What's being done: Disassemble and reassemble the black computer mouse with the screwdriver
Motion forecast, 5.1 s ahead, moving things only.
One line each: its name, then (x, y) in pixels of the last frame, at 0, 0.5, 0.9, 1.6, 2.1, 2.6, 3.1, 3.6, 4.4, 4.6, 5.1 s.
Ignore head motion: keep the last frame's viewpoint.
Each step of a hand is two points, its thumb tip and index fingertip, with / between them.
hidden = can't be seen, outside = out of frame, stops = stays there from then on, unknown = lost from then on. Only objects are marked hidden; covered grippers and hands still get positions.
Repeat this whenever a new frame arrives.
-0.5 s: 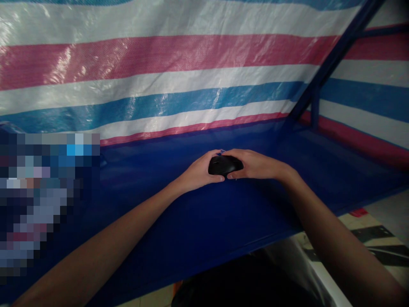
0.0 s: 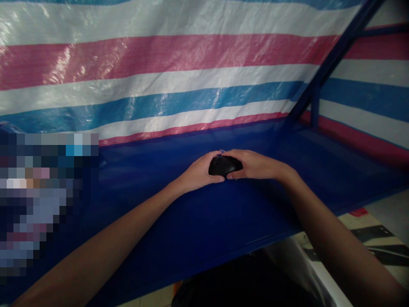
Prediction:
black computer mouse: (226, 165) (225, 165) (221, 159) (217, 159) stops
left hand: (224, 180)/(223, 153) (224, 179)/(221, 149) (209, 147)/(216, 148) (203, 148)/(214, 151) (202, 148)/(214, 151) (203, 148)/(214, 151) (203, 148)/(215, 152) (202, 149)/(212, 152) stops
right hand: (228, 177)/(218, 158) (228, 177)/(218, 159) (224, 171)/(217, 149) (218, 170)/(212, 149) (218, 170)/(212, 150) (218, 170)/(212, 150) (216, 171)/(210, 151) (217, 174)/(209, 151) (218, 169)/(212, 147) unknown

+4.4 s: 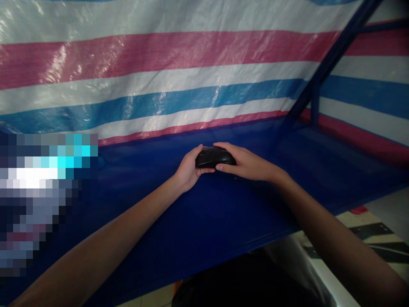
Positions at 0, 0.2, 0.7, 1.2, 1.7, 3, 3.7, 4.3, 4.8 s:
black computer mouse: (215, 157) (216, 157) (215, 157) (214, 158) (214, 157) (217, 156) (206, 173) (207, 174) (207, 176)
left hand: (202, 147)/(211, 149) (203, 147)/(211, 149) (202, 147)/(211, 149) (200, 147)/(209, 149) (201, 147)/(209, 149) (213, 150)/(216, 149) (216, 150)/(215, 155) (218, 153)/(216, 157) (219, 156)/(217, 159)

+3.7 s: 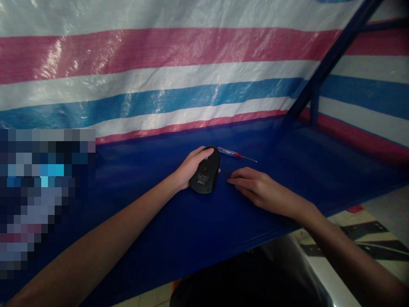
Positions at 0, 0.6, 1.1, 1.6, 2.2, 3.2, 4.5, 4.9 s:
black computer mouse: (205, 171) (206, 173) (206, 175) (204, 181) stops
left hand: (215, 149)/(214, 154) (217, 152)/(216, 156) (218, 155)/(216, 158) (218, 160)/(220, 162) (220, 163)/(220, 165) (220, 161)/(219, 165) stops
right hand: (238, 187)/(225, 186) (242, 185)/(233, 182) (239, 184)/(236, 186) (219, 158)/(218, 165) (226, 162)/(220, 164) (221, 162)/(219, 166) (220, 160)/(219, 164) (221, 160)/(220, 162)

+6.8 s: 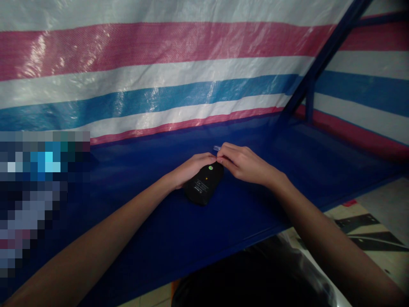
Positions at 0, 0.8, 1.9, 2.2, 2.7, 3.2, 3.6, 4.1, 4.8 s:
screwdriver with clear and red handle: (217, 148) (217, 148) (217, 148) (217, 148) (224, 150) (234, 125) (222, 140) stops
right hand: (220, 159)/(221, 163) (217, 162)/(216, 165) (217, 162)/(216, 165) (216, 167)/(216, 170) (220, 152)/(223, 147) (232, 126)/(228, 130) (220, 122)/(209, 127) (218, 130)/(214, 127) (212, 137)/(217, 132)

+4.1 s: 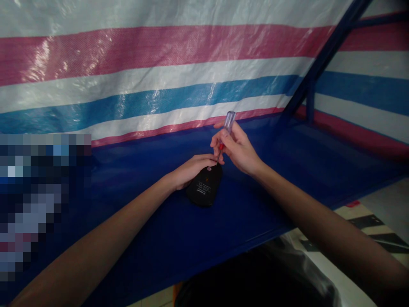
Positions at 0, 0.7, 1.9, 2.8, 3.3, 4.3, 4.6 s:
right hand: (219, 131)/(215, 129) (213, 139)/(218, 133) (215, 159)/(214, 157) (210, 158)/(219, 157) (213, 159)/(222, 160) (215, 159)/(219, 161) (213, 161)/(218, 161)

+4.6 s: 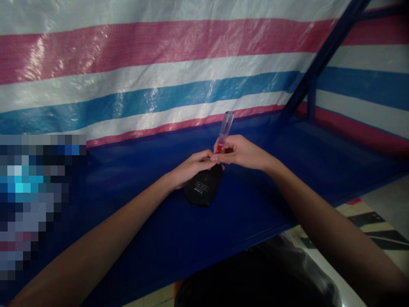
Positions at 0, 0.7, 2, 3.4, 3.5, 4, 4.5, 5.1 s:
black computer mouse: (203, 182) (203, 183) (204, 183) (203, 183) (202, 184) (203, 184) (203, 179) (201, 166)
screwdriver with clear and red handle: (221, 143) (220, 142) (227, 141) (231, 145) (224, 154) (228, 158) stops
left hand: (219, 161)/(221, 161) (219, 160)/(222, 162) (219, 164)/(221, 162) (218, 161)/(219, 163) (218, 161)/(219, 163) (218, 161)/(219, 163) (211, 154)/(212, 155) (189, 146)/(192, 146)
right hand: (212, 159)/(217, 160) (214, 158)/(215, 159) (213, 153)/(221, 157) (224, 145)/(221, 148) (228, 149)/(223, 152) (232, 151)/(227, 155) (225, 151)/(211, 149) (196, 166)/(196, 145)

